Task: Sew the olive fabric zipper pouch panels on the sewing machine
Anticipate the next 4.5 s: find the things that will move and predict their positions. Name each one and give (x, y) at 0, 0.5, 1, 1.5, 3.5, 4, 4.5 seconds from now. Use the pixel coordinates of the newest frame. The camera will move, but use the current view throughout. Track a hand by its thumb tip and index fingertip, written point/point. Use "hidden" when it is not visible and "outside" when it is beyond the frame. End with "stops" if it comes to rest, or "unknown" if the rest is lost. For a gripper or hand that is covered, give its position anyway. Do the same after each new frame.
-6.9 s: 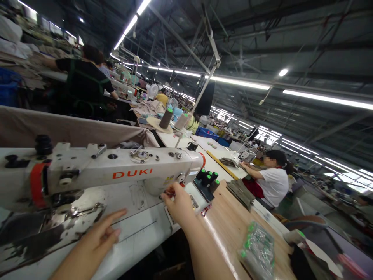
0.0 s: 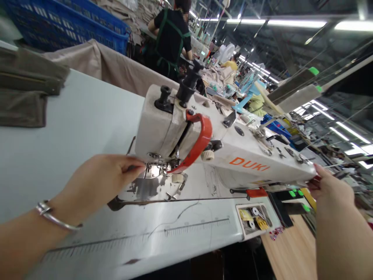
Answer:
pink thread snips: hidden hidden (237, 234) (220, 228) (179, 203) (186, 203) (194, 204)

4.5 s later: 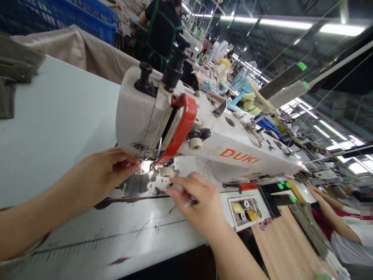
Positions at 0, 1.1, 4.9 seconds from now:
pink thread snips: (185, 198) (164, 169) (160, 168)
left hand: (140, 164)/(137, 169) (134, 160)/(137, 165) (133, 158)/(135, 167)
right hand: (184, 185)/(185, 179) (152, 168)/(152, 167) (154, 171)/(150, 167)

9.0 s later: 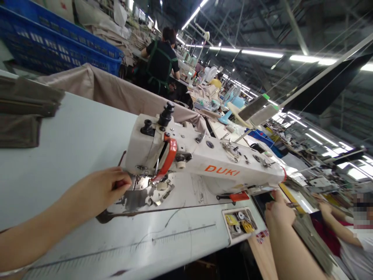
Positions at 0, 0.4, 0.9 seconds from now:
left hand: (130, 182)/(129, 186) (118, 175)/(119, 170) (114, 175)/(125, 174)
right hand: (286, 184)/(278, 185) (157, 191)/(155, 183) (118, 217)/(112, 213)

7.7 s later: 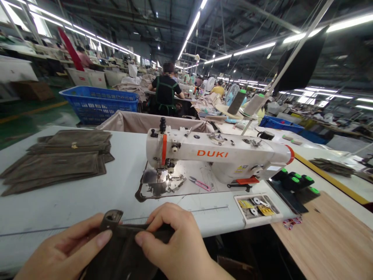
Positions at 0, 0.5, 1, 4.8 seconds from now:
olive fabric zipper pouch panel: (125, 250) (103, 243) (119, 183) hidden
right hand: (140, 237)/(150, 239) (136, 257)/(105, 259) (157, 185)/(154, 185) (177, 167)/(178, 168)

